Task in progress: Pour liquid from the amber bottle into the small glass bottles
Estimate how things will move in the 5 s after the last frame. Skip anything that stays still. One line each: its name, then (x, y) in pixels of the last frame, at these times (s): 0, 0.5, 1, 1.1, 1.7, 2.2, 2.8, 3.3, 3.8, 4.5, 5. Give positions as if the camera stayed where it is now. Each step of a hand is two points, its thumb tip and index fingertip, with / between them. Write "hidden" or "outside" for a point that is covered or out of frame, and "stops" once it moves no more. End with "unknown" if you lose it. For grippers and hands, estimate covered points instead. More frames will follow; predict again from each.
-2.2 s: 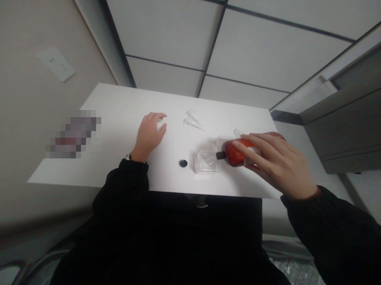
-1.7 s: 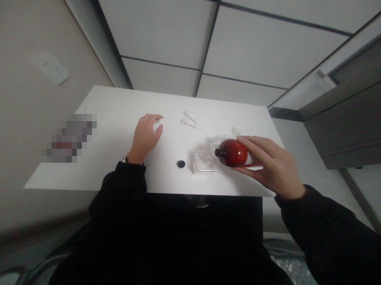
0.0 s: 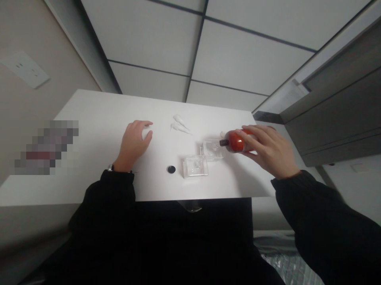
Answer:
amber bottle: (243, 141) (244, 140) (243, 139) (243, 139) (242, 142) (228, 164) (226, 161) (225, 158) stops
right hand: (242, 147)/(235, 132) (244, 145)/(235, 131) (244, 144)/(235, 131) (245, 145)/(235, 131) (237, 153)/(243, 128) (225, 171)/(226, 150) (224, 167)/(219, 151) (227, 164)/(215, 147) (227, 164)/(212, 148) (229, 162)/(211, 148) (233, 160)/(211, 149)

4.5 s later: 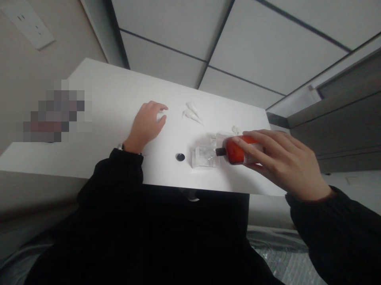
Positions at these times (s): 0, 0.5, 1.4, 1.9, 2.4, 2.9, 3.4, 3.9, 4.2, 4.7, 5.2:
amber bottle: (244, 150) (245, 149) (245, 149) (243, 152) (266, 134) (258, 137) (258, 136) (259, 134) (258, 133) stops
right hand: (244, 155)/(232, 138) (250, 154)/(232, 138) (253, 152)/(231, 136) (240, 157)/(234, 137) (258, 145)/(270, 118) (255, 142)/(253, 126) (255, 143)/(251, 125) (257, 140)/(249, 124) (260, 139)/(246, 124) (263, 136)/(244, 124) (263, 134)/(240, 125)

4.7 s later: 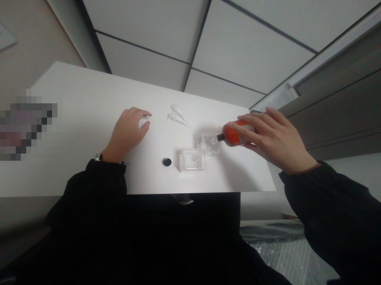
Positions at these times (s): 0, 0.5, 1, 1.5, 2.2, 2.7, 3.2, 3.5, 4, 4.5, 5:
amber bottle: (240, 132) (239, 132) (236, 131) (230, 133) (240, 133) (248, 154) (237, 170) (234, 176) (235, 177) (240, 174) (245, 173)
black bottle cap: (167, 162) (167, 162) (167, 162) (167, 162) (167, 162) (167, 162) (170, 149) (268, 176) (254, 177) (251, 171) (259, 175)
left hand: (148, 122)/(152, 119) (148, 122)/(151, 119) (148, 123)/(153, 119) (149, 123)/(153, 120) (148, 123)/(153, 119) (164, 160)/(170, 146) (171, 155)/(175, 150) (264, 180)/(264, 175) (251, 180)/(259, 177) (249, 173)/(250, 168) (253, 179)/(256, 167)
right hand: (245, 136)/(226, 126) (245, 134)/(223, 127) (245, 130)/(217, 128) (237, 127)/(221, 130) (238, 139)/(224, 127) (239, 163)/(256, 141) (226, 181)/(236, 158) (223, 190)/(232, 163) (224, 186)/(236, 163) (224, 180)/(243, 162) (231, 179)/(250, 163)

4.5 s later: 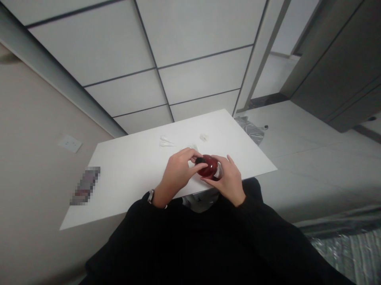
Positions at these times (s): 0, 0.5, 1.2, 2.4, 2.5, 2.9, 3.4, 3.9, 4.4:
amber bottle: (209, 167) (207, 165) (193, 178) (220, 143) (220, 142) (219, 139) stops
black bottle cap: (200, 162) (200, 163) (188, 175) (228, 135) (228, 135) (226, 133) stops
small square glass bottle: (179, 169) (179, 169) (179, 169) (175, 160) stops
white spray pump with tube: (164, 144) (164, 144) (164, 144) (164, 144) (164, 144) (164, 144) (165, 145) (155, 144) (162, 145)
left hand: (203, 164)/(204, 160) (201, 167)/(204, 158) (194, 180)/(195, 175) (172, 169)/(167, 150) (172, 167)/(167, 149) (167, 155)/(162, 143) (164, 148)/(164, 144) (157, 146)/(156, 143) (164, 147)/(163, 144)
right hand: (201, 176)/(209, 158) (202, 173)/(210, 156) (200, 187)/(200, 165) (219, 150)/(228, 138) (219, 150)/(229, 137) (224, 149)/(233, 135) (238, 145)/(234, 136) (239, 141)/(234, 138) (237, 141)/(234, 138)

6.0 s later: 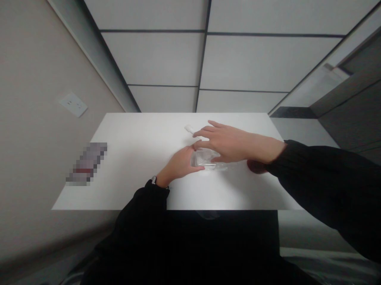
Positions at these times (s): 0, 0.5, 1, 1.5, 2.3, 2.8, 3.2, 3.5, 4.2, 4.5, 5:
white spray pump with tube: (189, 129) (189, 129) (189, 129) (189, 129) (189, 129) (187, 128) (235, 125) (248, 138) (226, 149) stops
left hand: (205, 168)/(203, 148) (204, 167)/(201, 141) (204, 168)/(201, 140) (202, 167)/(200, 140) (202, 168)/(201, 142) (205, 170)/(201, 140) (210, 172)/(206, 139) (222, 167)/(222, 136) (221, 163)/(223, 132) stops
right hand: (205, 159)/(195, 150) (205, 158)/(201, 149) (204, 154)/(206, 152) (202, 157)/(202, 150) (198, 153)/(205, 151) (183, 127)/(184, 120) (233, 126)/(231, 118) (251, 139)/(246, 131) (231, 154)/(224, 149) (226, 155)/(216, 148) (225, 162)/(218, 149)

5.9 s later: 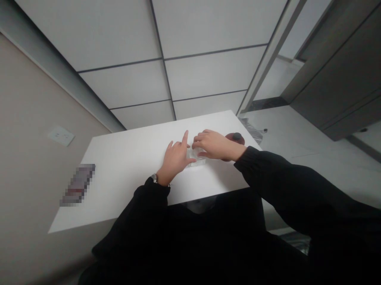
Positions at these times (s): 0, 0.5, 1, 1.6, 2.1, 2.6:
left hand: (194, 160)/(190, 130) (192, 159)/(180, 131) (93, 194)/(68, 193) (91, 194)/(76, 194) (88, 194)/(76, 193) (86, 195)/(76, 193)
right hand: (198, 152)/(195, 149) (198, 155)/(198, 141) (248, 166)/(251, 167) (246, 167)/(251, 168) (246, 167)/(257, 180) (246, 166)/(256, 180)

